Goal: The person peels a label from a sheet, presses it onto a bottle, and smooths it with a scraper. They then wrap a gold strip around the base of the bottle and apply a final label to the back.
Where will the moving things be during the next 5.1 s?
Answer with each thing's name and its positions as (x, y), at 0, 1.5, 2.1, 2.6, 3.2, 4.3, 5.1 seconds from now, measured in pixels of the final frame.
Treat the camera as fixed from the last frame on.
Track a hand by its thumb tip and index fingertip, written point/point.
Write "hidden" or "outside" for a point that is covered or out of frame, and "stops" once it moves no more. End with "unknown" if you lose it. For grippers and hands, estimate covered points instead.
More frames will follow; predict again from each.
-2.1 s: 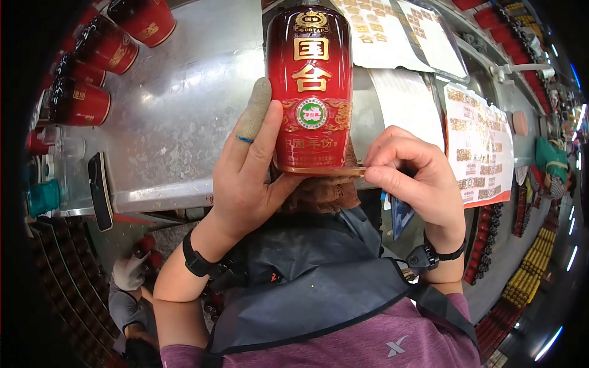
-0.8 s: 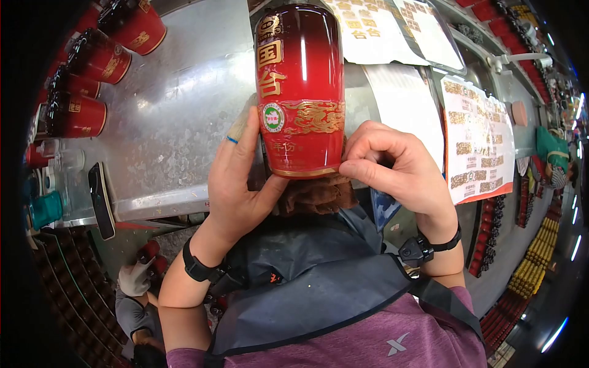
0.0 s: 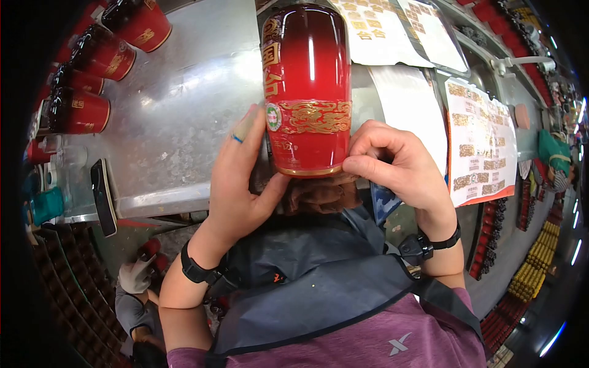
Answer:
thin gold strip: (311, 172) (316, 173) (320, 173) (315, 173) (317, 173) (326, 171) (312, 173)
blue scraper card: (385, 202) (382, 199) (393, 207) (394, 204) (399, 214) (386, 197) (387, 197)
left hand: (286, 171)/(264, 110) (294, 208)/(315, 197) (307, 168)/(302, 111) (297, 167)/(264, 108) (295, 169)/(262, 110) (300, 201)/(321, 189) (312, 210)/(329, 195)
right hand: (345, 165)/(356, 167) (340, 166)/(353, 168) (353, 172)/(363, 173) (356, 166)/(367, 167) (361, 180)/(372, 178) (348, 165)/(356, 167) (346, 166)/(357, 167)

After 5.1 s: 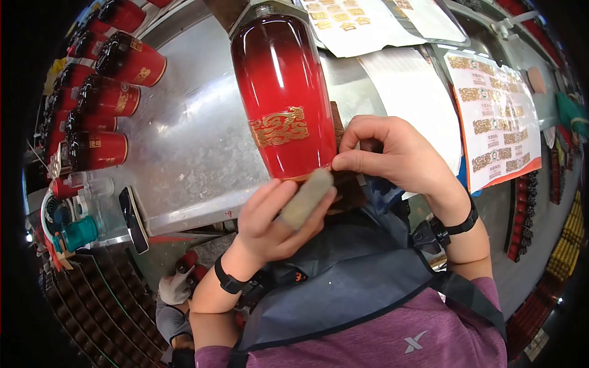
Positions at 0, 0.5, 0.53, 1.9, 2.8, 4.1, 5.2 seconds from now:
thin gold strip: (306, 177) hidden hidden (306, 176) (321, 170) (309, 175) (307, 175)
left hand: (313, 211)/(325, 195) (328, 200)/(334, 185) (326, 189)/(324, 163) (299, 170)/(250, 125) (308, 204)/(318, 185) (298, 165)/(254, 118) (298, 193)/(270, 156)
right hand: (337, 164)/(350, 164) (337, 165)/(347, 163) (337, 167)/(347, 165) (340, 163)/(349, 164) (336, 164)/(347, 162) (342, 167)/(352, 165) (339, 152)/(336, 136)

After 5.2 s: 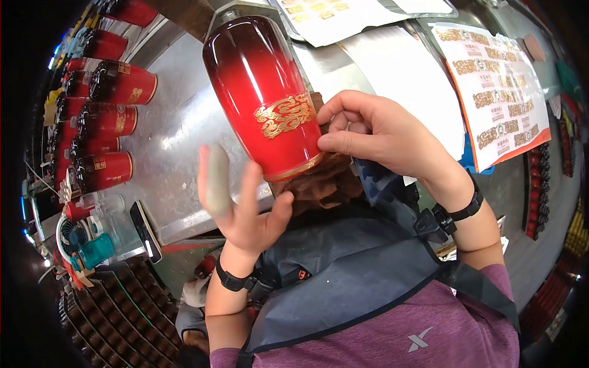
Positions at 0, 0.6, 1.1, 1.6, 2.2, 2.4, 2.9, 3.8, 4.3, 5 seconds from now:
thin gold strip: (295, 170) (294, 170) (304, 165) (304, 164) (306, 165) (307, 164) (305, 166) (317, 157) (309, 162) (313, 163)
left hand: (288, 190)/(251, 157) (305, 189)/(304, 168) (300, 197)/(290, 172) (303, 195)/(299, 172) (308, 199)/(292, 166) (306, 192)/(293, 166) (297, 204)/(301, 188) (308, 189)/(317, 171) (305, 192)/(306, 171) (306, 198)/(316, 181)

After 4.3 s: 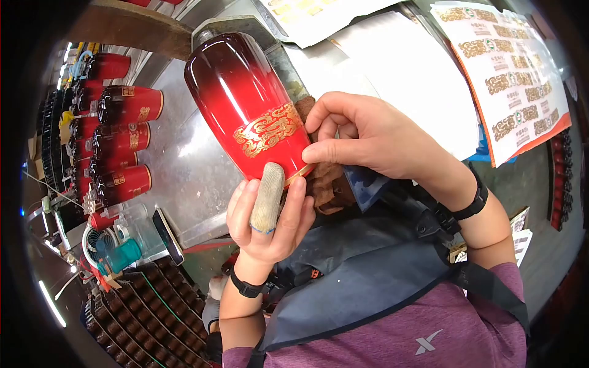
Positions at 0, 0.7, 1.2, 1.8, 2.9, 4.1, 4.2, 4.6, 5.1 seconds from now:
thin gold strip: (300, 172) (304, 173) (300, 174) (296, 175) (290, 178) (291, 180) (295, 177) (300, 177) (301, 178)
blue scraper card: (364, 186) (367, 185) (367, 184) (335, 93) (310, 93) (321, 76) (321, 82) (330, 76) (328, 82)
left hand: (303, 200)/(298, 181) (303, 206)/(309, 191) (298, 207)/(300, 193) (284, 214)/(276, 195) (278, 217)/(277, 201) (279, 217)/(278, 204) (280, 215)/(279, 203) (282, 216)/(283, 204) (275, 215)/(282, 206)
right hand: (309, 154)/(316, 140) (309, 154)/(318, 140) (309, 155)/(316, 139) (264, 106)/(264, 94) (232, 92)/(251, 100) (218, 99)/(259, 79) (232, 94)/(253, 82) (238, 95)/(275, 90) (235, 98)/(256, 85)

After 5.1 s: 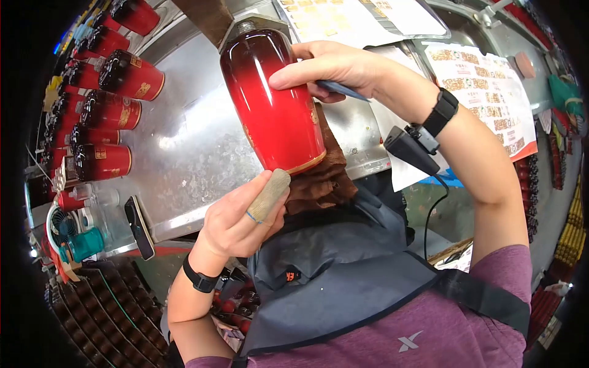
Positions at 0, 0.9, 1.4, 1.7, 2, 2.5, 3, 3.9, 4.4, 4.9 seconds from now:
thin gold strip: (306, 166) hidden hidden hidden (296, 177) (296, 177) (295, 179) (297, 177) (285, 176) (288, 178)
blue scraper card: (342, 90) (346, 125) (370, 110) (432, 21) (422, 20) (441, 26) (391, 13) (327, 124) (311, 119) (315, 116)
square gold character label: hidden hidden hidden (406, 3) (394, 9) (420, 10) outside (267, 79) (255, 78) (258, 79)
left hand: (272, 202)/(282, 191) (290, 183)/(332, 175) (280, 174)/(329, 171) (263, 185)/(294, 184) (261, 187)/(251, 160) (250, 121)/(207, 76) (259, 112)/(225, 66) (254, 92)/(221, 64) (231, 78)/(222, 68) (231, 81)/(220, 64)
right hand: (273, 82)/(276, 82) (271, 102)/(296, 62) (284, 92)/(288, 52) (399, 2)/(405, 6) (396, 7)/(410, 7) (422, 14)/(433, 14) outside (273, 75)/(286, 44) (254, 73)/(270, 49) (255, 76)/(273, 51)

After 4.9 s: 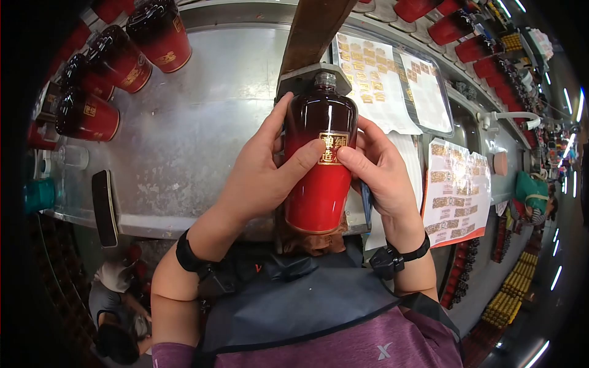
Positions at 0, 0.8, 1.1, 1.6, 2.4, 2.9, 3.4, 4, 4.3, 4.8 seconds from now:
blue scraper card: (366, 204) (366, 201) (367, 201) (363, 200) (368, 204) (367, 203) (371, 196) (373, 190) (372, 196) (371, 201)
left hand: (318, 145)/(291, 99) (322, 143)/(293, 97) (326, 145)/(294, 97) (315, 136)/(292, 97) (308, 132)/(292, 99) (323, 144)/(296, 98) (314, 127)/(299, 98) (311, 119)/(308, 99) (325, 138)/(314, 104) (323, 145)/(305, 99)
right hand: (339, 152)/(343, 117) (339, 148)/(342, 115) (339, 148)/(344, 112) (337, 146)/(340, 113) (340, 148)/(342, 115) (334, 155)/(339, 114) (346, 143)/(339, 111) (354, 131)/(341, 120) (351, 137)/(341, 118) (341, 152)/(338, 115)

